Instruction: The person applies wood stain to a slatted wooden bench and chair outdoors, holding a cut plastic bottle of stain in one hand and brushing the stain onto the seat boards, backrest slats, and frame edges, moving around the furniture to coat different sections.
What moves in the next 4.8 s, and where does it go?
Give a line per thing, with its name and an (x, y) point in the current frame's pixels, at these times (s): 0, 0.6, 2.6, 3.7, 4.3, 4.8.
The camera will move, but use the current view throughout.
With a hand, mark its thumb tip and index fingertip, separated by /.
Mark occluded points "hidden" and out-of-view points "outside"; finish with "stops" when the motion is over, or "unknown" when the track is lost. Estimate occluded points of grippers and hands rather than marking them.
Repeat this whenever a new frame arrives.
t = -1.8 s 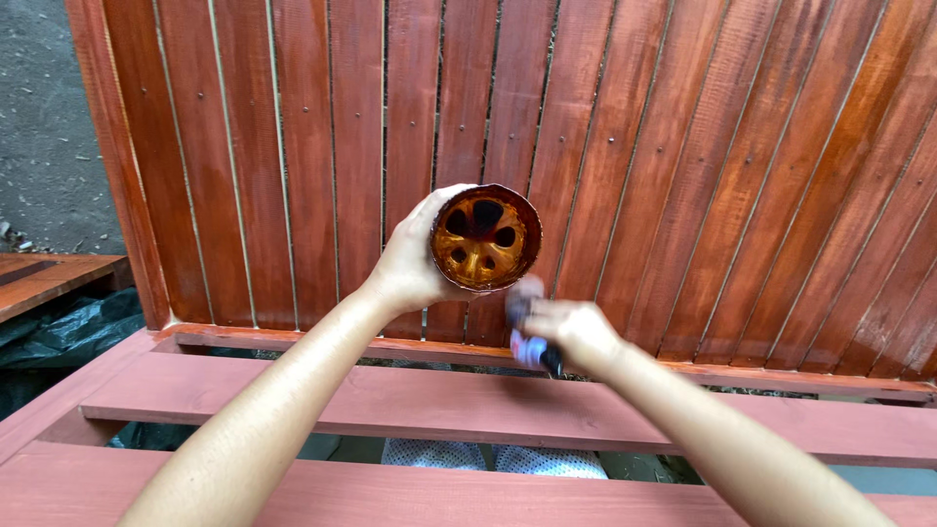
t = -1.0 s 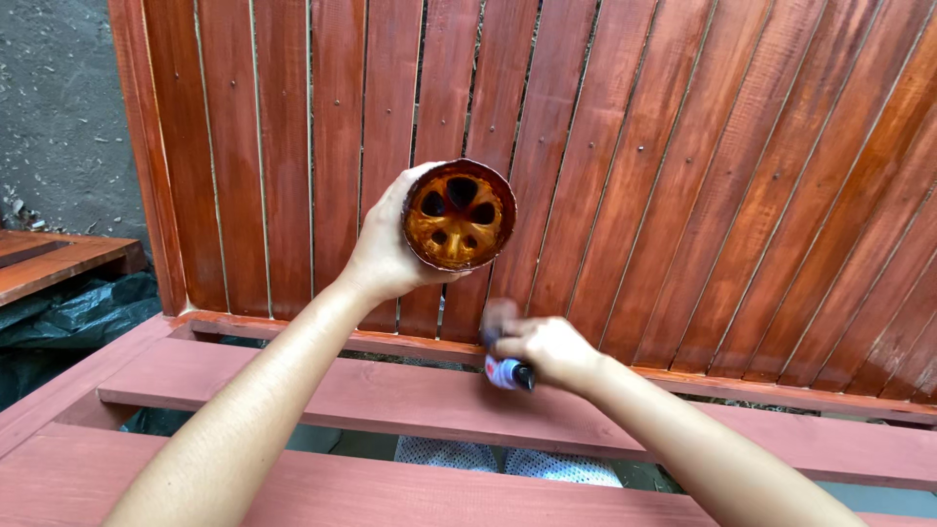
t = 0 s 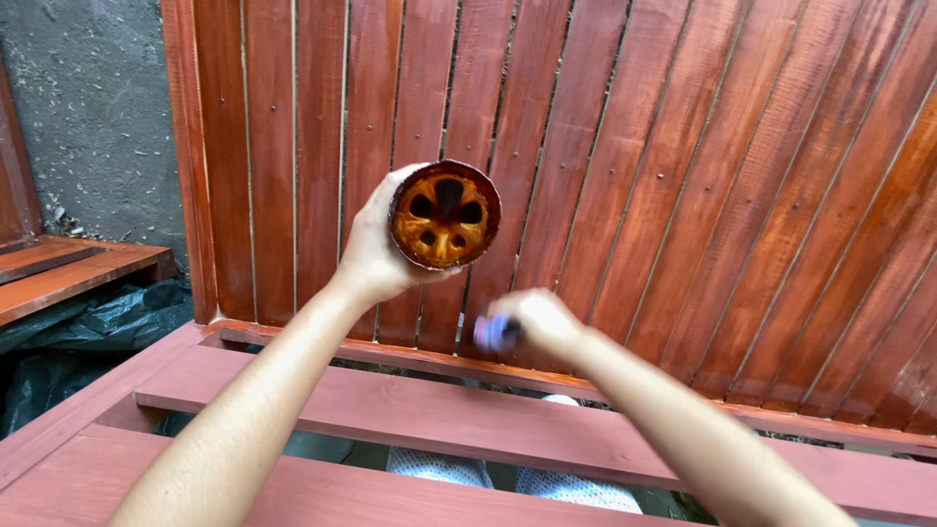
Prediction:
cut plastic bottle of stain: (444, 215) (417, 231) (345, 213) (277, 195) (248, 197) (212, 186)
paintbrush with cloth-wrapped handle: (493, 334) (490, 358) (427, 273) (394, 205) (361, 333) (347, 127)
left hand: (464, 265)/(432, 169) (424, 282)/(406, 184) (356, 264)/(334, 165) (298, 246)/(262, 150) (269, 246)/(226, 151) (247, 235)/(188, 145)
right hand: (495, 332)/(492, 329) (494, 360)/(482, 347) (427, 268)/(422, 272) (395, 217)/(386, 197) (357, 345)/(350, 330) (344, 129)/(339, 116)

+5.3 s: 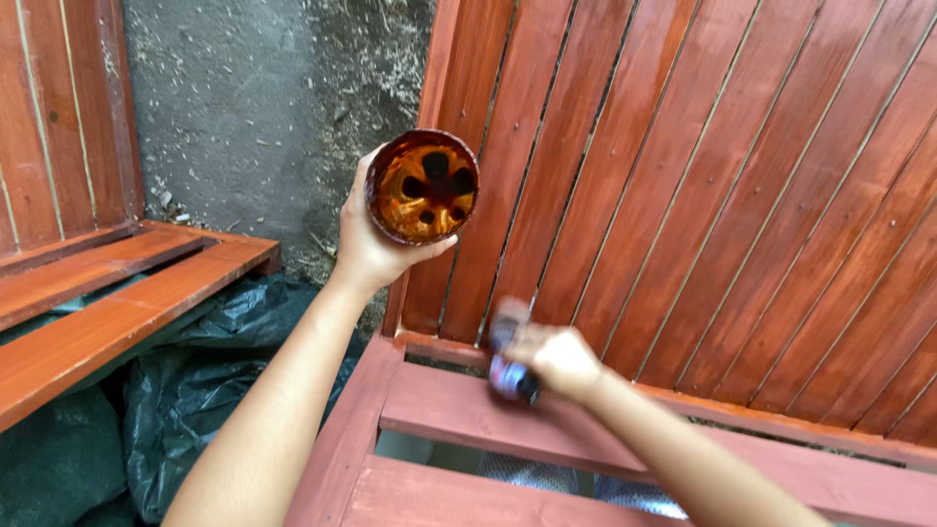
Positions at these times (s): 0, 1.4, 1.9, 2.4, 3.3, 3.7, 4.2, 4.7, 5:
cut plastic bottle of stain: (422, 187) (395, 171) (358, 157) (376, 163) (447, 207) (540, 289) (544, 263) (541, 271) (516, 255)
paintbrush with cloth-wrapped handle: (511, 356) (499, 191) (435, 268) (449, 271) (485, 347) (630, 379) (551, 350) (587, 366) (497, 337)
left hand: (456, 237)/(403, 147) (432, 219)/(366, 131) (407, 202)/(331, 131) (419, 211)/(344, 127) (464, 255)/(428, 164) (530, 325)/(541, 240) (540, 309)/(541, 216) (537, 317)/(536, 223) (523, 299)/(508, 208)
right hand: (517, 354)/(503, 339) (506, 200)/(494, 198) (436, 284)/(422, 263) (450, 283)/(445, 260) (486, 360)/(482, 341) (622, 389)/(617, 373) (555, 373)/(547, 358) (584, 384)/(575, 366) (502, 360)/(498, 341)

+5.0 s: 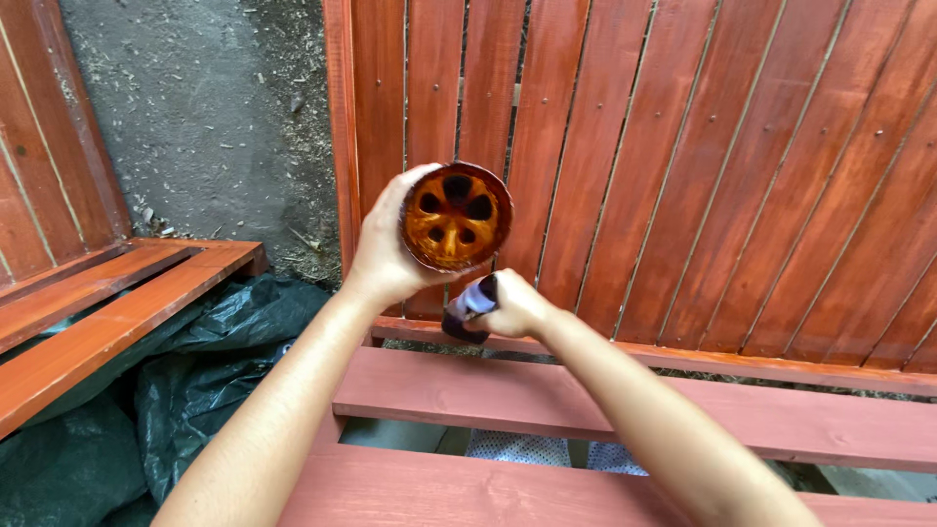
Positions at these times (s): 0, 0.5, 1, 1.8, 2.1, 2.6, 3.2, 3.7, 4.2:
cut plastic bottle of stain: (455, 218) (438, 218) (455, 227) (600, 267) (667, 276) (756, 304) (849, 330) outside outside
paintbrush with cloth-wrapped handle: (470, 307) (508, 312) (527, 329) (656, 336) (720, 344) (831, 357) outside outside outside
left hand: (471, 264)/(436, 167) (449, 268)/(419, 170) (462, 276)/(439, 178) (593, 313)/(597, 217) (658, 325)/(669, 228) (738, 350)/(764, 255) (816, 370)/(868, 281) outside outside
right hand: (478, 331)/(472, 312) (509, 334)/(500, 314) (533, 342)/(530, 327) (660, 357)/(648, 338) (727, 366)/(713, 349) (837, 381)/(818, 358) outside outside outside

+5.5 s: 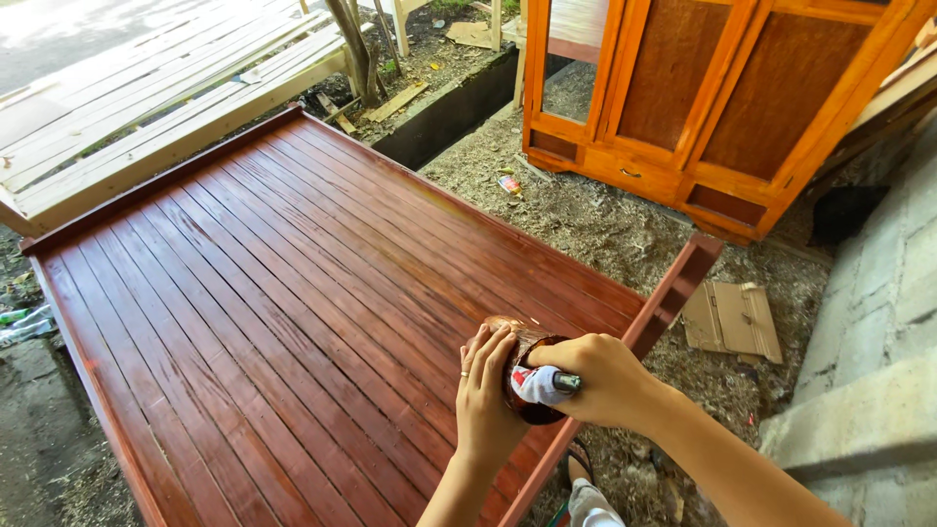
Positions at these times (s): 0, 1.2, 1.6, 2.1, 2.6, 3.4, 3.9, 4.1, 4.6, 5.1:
cut plastic bottle of stain: (524, 366) (522, 263) (498, 345) (511, 392) (536, 390) (524, 393) (537, 384) (545, 377) (549, 370) (562, 357)
paintbrush with cloth-wrapped handle: (537, 384) (585, 215) (565, 275) (564, 376) (587, 390) (588, 386) (590, 391) (605, 365) (609, 366) (628, 344)
left hand: (543, 383)/(510, 333) (547, 277)/(494, 247) (518, 362)/(466, 338) (530, 403)/(484, 383) (550, 403)/(508, 382) (545, 405)/(499, 384) (555, 398)/(511, 377) (563, 389)/(519, 369) (567, 384)/(524, 361) (579, 370)/(537, 350)
right hand: (540, 391)/(531, 367) (588, 227)/(582, 214) (572, 274)/(558, 266) (573, 381)/(564, 382) (596, 395)/(586, 396) (598, 391)/(587, 393) (600, 396)/(590, 397) (617, 371)/(604, 373) (621, 367)/(611, 368) (639, 347)/(628, 348)

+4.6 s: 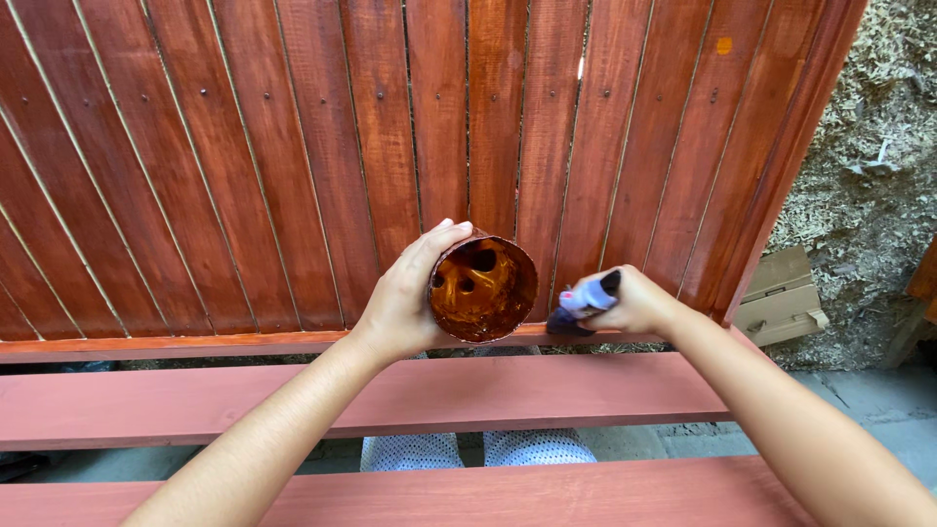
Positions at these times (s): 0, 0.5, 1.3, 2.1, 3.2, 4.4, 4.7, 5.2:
cut plastic bottle of stain: (482, 288) (525, 294) (524, 293) (350, 278) (184, 283) outside hidden hidden
paintbrush with cloth-wrapped handle: (581, 303) (640, 306) (702, 293) (484, 303) (392, 309) hidden hidden hidden
left hand: (479, 330)/(468, 230) (519, 334)/(514, 236) (517, 334)/(513, 234) (361, 325)/(325, 223) (202, 327)/(146, 224) unknown
right hand: (587, 327)/(579, 308) (641, 330)/(633, 307) (698, 317)/(696, 300) (489, 322)/(486, 304) (388, 331)/(381, 307) unknown

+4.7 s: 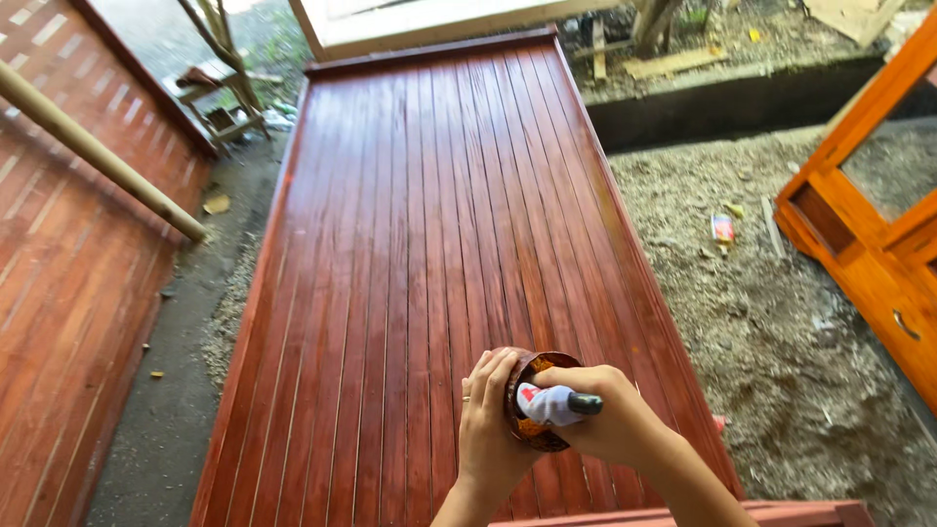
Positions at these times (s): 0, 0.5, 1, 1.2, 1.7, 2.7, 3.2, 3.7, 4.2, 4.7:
cut plastic bottle of stain: (543, 398) (536, 360) (483, 364) (468, 382) (522, 507) outside outside outside outside outside
paintbrush with cloth-wrapped handle: (550, 404) (534, 385) (512, 376) (488, 392) outside outside outside outside outside outside
left hand: (568, 424)/(513, 353) (561, 386)/(498, 327) (508, 384)/(456, 326) (485, 396)/(448, 339) outside/(520, 459) outside outside outside outside outside
right hand: (542, 414)/(536, 389) (546, 393)/(528, 369) (508, 402)/(495, 371) (485, 421)/(477, 400) outside outside outside outside outside outside

